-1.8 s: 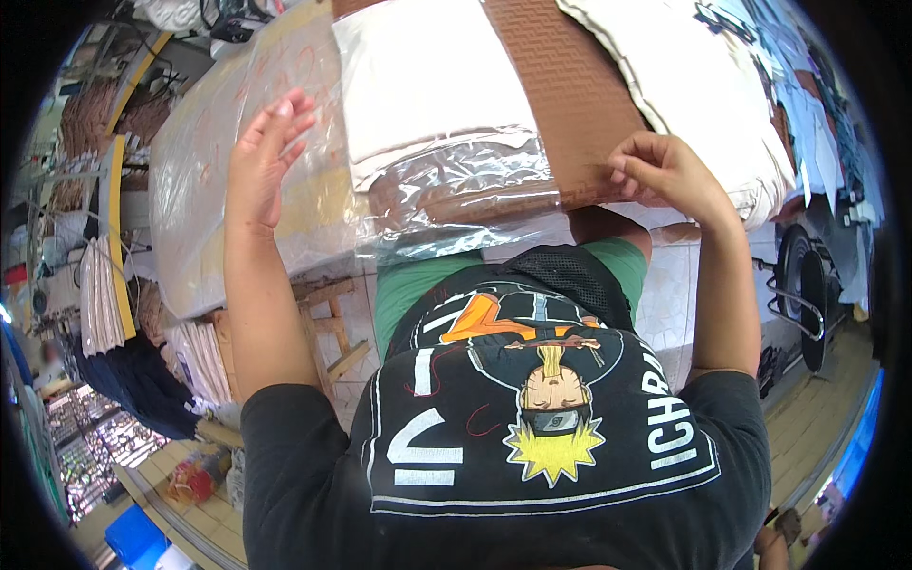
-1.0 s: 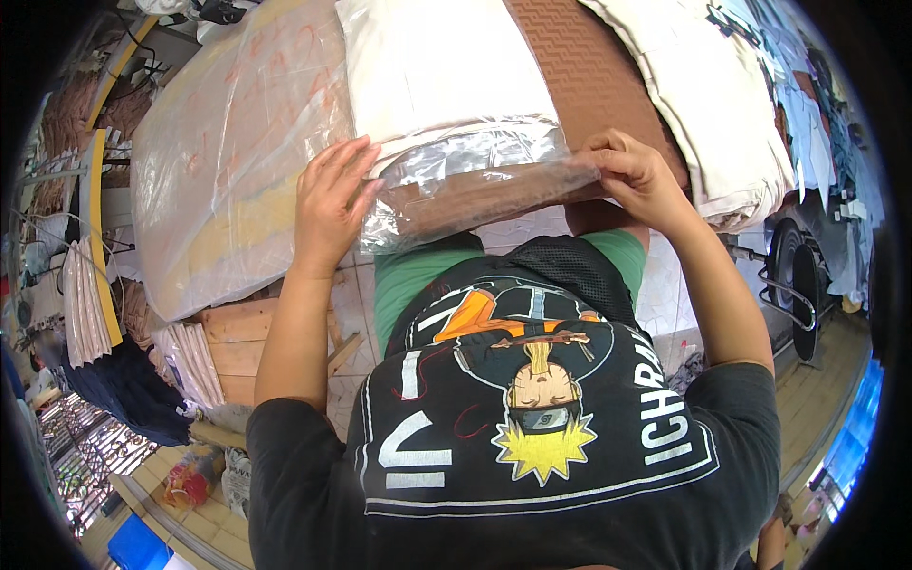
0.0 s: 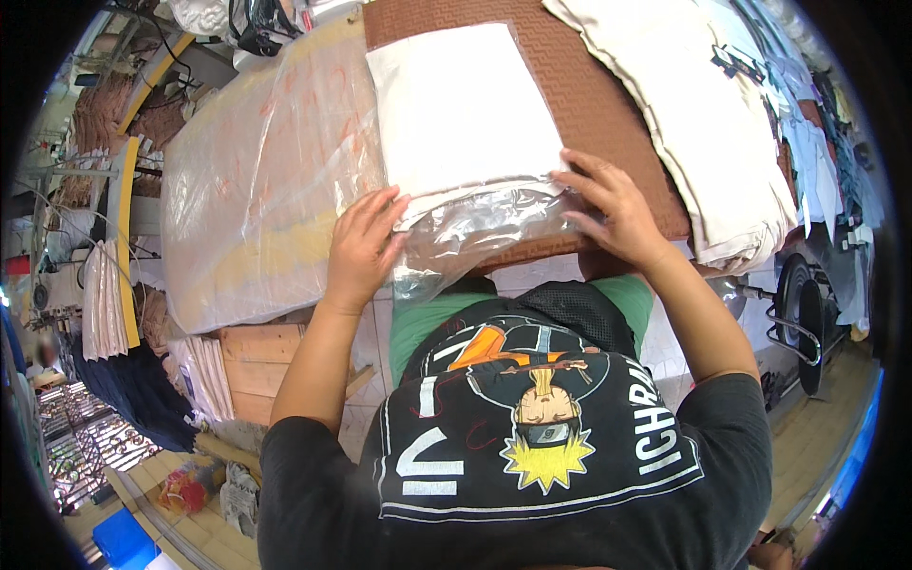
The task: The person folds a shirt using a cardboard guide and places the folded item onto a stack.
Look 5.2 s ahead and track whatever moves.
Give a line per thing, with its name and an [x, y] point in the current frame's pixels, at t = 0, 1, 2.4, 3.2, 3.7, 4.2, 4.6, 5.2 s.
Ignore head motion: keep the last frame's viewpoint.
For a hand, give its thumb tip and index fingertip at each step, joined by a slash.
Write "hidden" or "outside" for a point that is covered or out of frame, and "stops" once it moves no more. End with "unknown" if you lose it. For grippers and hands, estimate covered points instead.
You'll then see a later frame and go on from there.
folded cream shirt in clear plastic bag: [463, 125] [492, 73] [504, 112] [514, 108] [509, 137] [503, 143] stops
left hand: [399, 232]/[408, 203] outside [495, 64]/[478, 33] [440, 221]/[423, 224] [429, 248]/[411, 255] [429, 261]/[426, 210] [436, 242]/[442, 216] [427, 225]/[430, 215]
right hand: [576, 205]/[561, 184] outside [492, 58]/[511, 25] [613, 220]/[615, 238] [609, 247]/[599, 245] [621, 242]/[631, 198] [611, 221]/[604, 196] [605, 205]/[596, 195]

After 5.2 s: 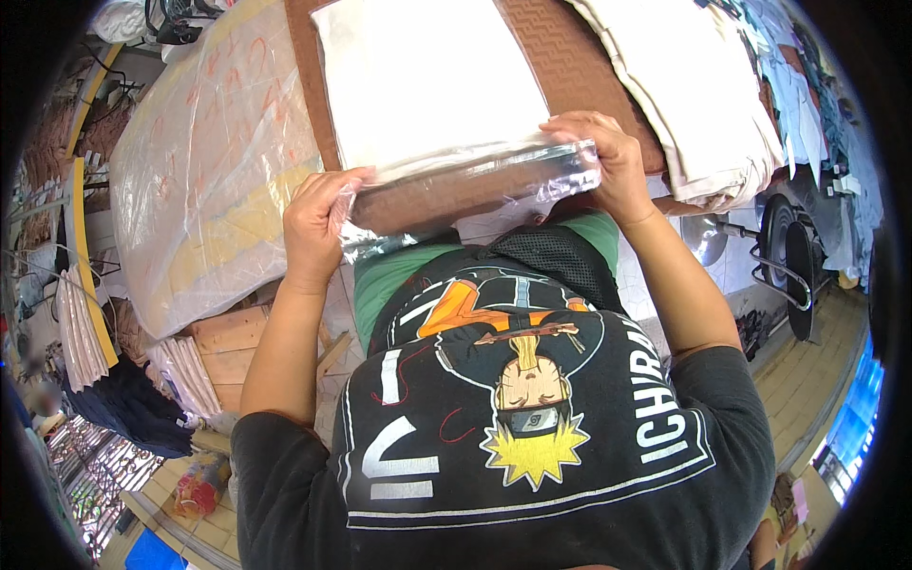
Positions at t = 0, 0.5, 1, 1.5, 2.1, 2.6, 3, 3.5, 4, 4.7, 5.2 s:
folded cream shirt in clear plastic bag: [430, 83] [426, 92] [428, 74] [422, 72] [420, 71] [425, 63] [425, 60] [417, 61] [424, 68] stops
left hand: [359, 184]/[362, 172] [348, 147]/[360, 157] [344, 113]/[349, 109] [332, 103]/[351, 108] [311, 106]/[305, 100] [472, 105]/[459, 57] [468, 113]/[446, 59] [407, 39]/[361, 7] [417, 36]/[386, 5] [407, 10]/outside [413, 23]/outside
right hand: [562, 139]/[551, 129] [550, 95]/[553, 105] [546, 90]/[550, 102] [527, 47]/[520, 56] [523, 47]/[527, 56] [526, 55]/[524, 69] [433, 116]/[442, 59] [437, 32]/outside [430, 34]/outside [417, 6]/outside [421, 23]/outside

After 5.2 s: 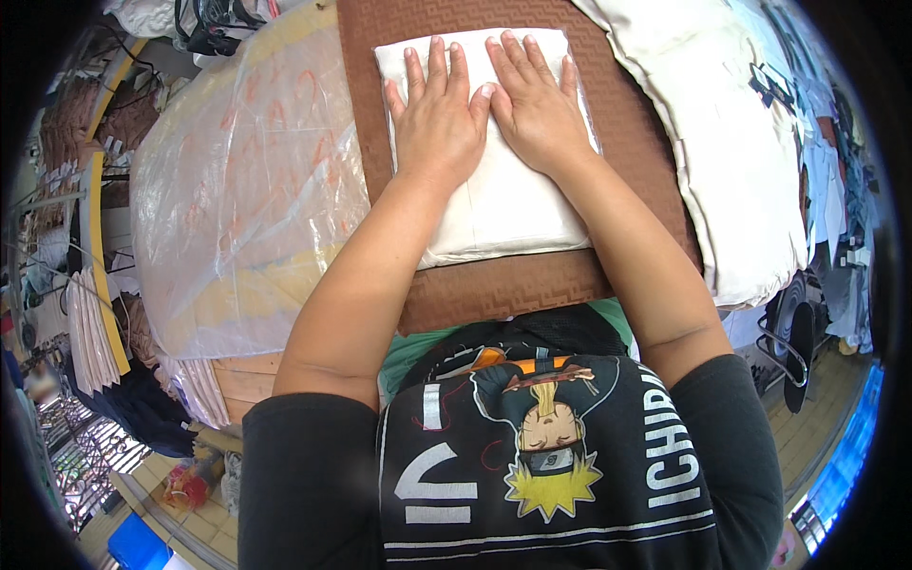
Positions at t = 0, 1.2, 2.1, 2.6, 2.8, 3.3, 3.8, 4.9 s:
folded cream shirt in clear plastic bag: [487, 145] [489, 129] [501, 153] [509, 216] [508, 361] [501, 198] [490, 196] [470, 188]
left hand: [487, 89]/[455, 47] [498, 172]/[467, 119] [431, 225]/[358, 160] [336, 56]/[325, 27] [292, 83]/[289, 54] [421, 100]/[406, 68] [436, 146]/[400, 102] [333, 137]/[304, 133]
right hand: [494, 89]/[495, 43] [528, 163]/[540, 107] [488, 224]/[475, 184] [689, 34]/[668, 17] [692, 469]/[668, 428] [615, 288]/[616, 251] [540, 106]/[545, 48] [633, 191]/[624, 191]

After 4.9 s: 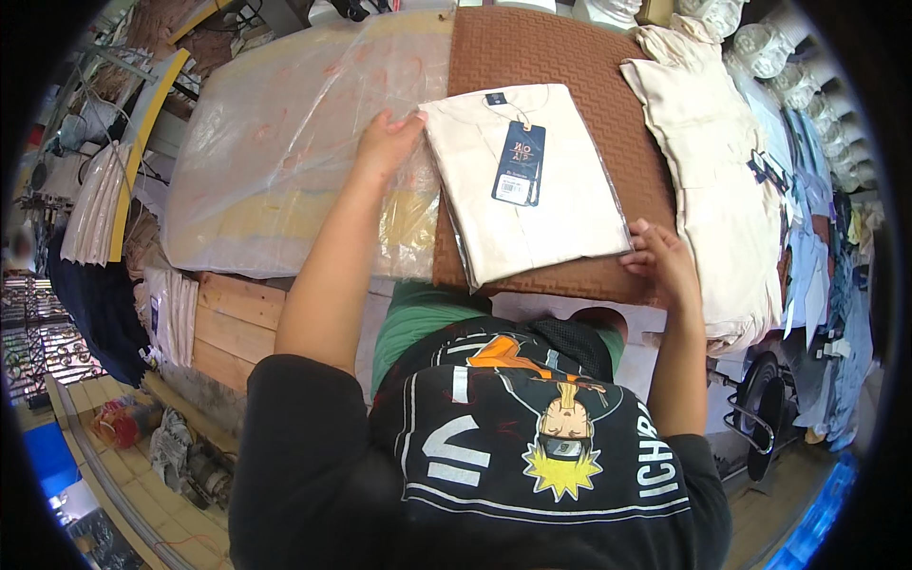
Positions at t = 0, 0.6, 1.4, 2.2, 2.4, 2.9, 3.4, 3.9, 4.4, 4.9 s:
folded cream shirt in clear plastic bag: [524, 178] [501, 184] [217, 321] [132, 327] [158, 310] [155, 307] [152, 305] [152, 305] hidden hidden
loose cream button-up shirt: [715, 185] [715, 185] [715, 185] [715, 185] [715, 185] [715, 185] [715, 185] [715, 185] [715, 185] [725, 224]
left hand: [421, 115]/[391, 108] [458, 194]/[445, 190] [233, 297]/[245, 277] [138, 319]/[142, 320] [166, 299]/[172, 300] [169, 294]/[178, 293] [332, 298]/[331, 296] [441, 319]/[439, 317] [590, 241]/[596, 233] [671, 198]/[695, 198]
right hand: [640, 222]/[631, 226] [563, 228]/[548, 219] [385, 270]/[377, 227] [423, 203]/[412, 176] [425, 207]/[413, 178] [420, 206]/[408, 178] [421, 215]/[408, 186] [513, 308]/[520, 274] [729, 310]/[749, 282] [723, 312]/[727, 311]

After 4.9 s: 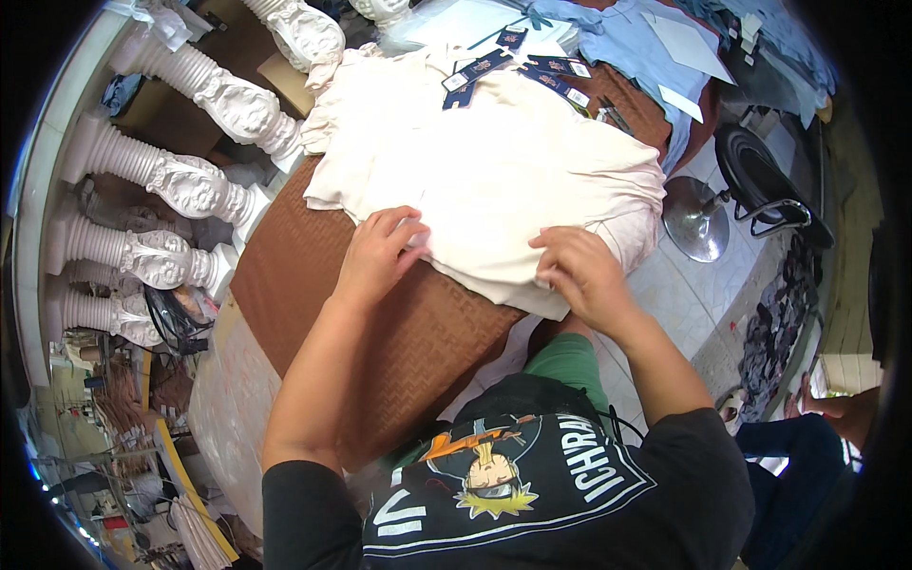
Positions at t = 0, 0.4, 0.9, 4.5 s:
loose cream button-up shirt: [484, 185] [478, 207] [473, 245] [523, 41]
left hand: [416, 250]/[425, 225] [348, 234]/[368, 217] [382, 181]/[389, 158] [75, 184]/[75, 170]
right hand: [544, 275]/[549, 267] [555, 307]/[556, 296] [557, 205]/[563, 189] unknown

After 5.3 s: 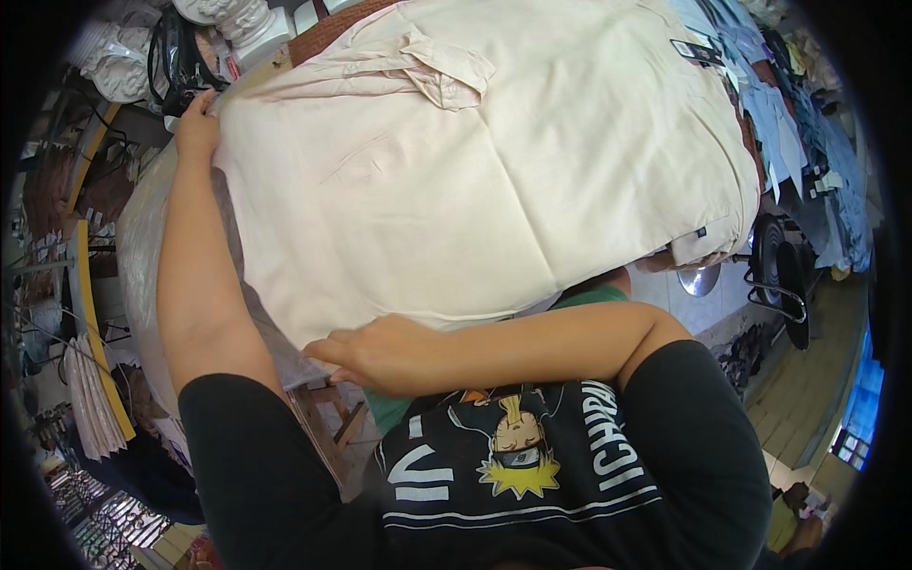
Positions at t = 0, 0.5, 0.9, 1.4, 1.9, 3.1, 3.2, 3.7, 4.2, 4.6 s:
loose cream button-up shirt: [470, 185] [501, 159] [486, 175] [510, 195] [504, 202] [446, 158] [440, 157] [475, 141] [440, 154] [445, 222]
left hand: [216, 100]/[208, 87] outside [239, 227]/[203, 228] [228, 315]/[236, 304] [251, 348]/[245, 351] [291, 117]/[265, 99] [243, 153]/[219, 146] [271, 303]/[263, 305] [306, 348]/[302, 346] [284, 400]/[286, 388]
right hand: [337, 380]/[319, 354] [704, 183]/[725, 166] [705, 184]/[723, 190] [737, 181]/[730, 184] [710, 244]/[710, 245] [538, 19]/outside [540, 18]/outside [568, 236]/[573, 189] [545, 232]/[554, 183] [570, 241]/[580, 191]

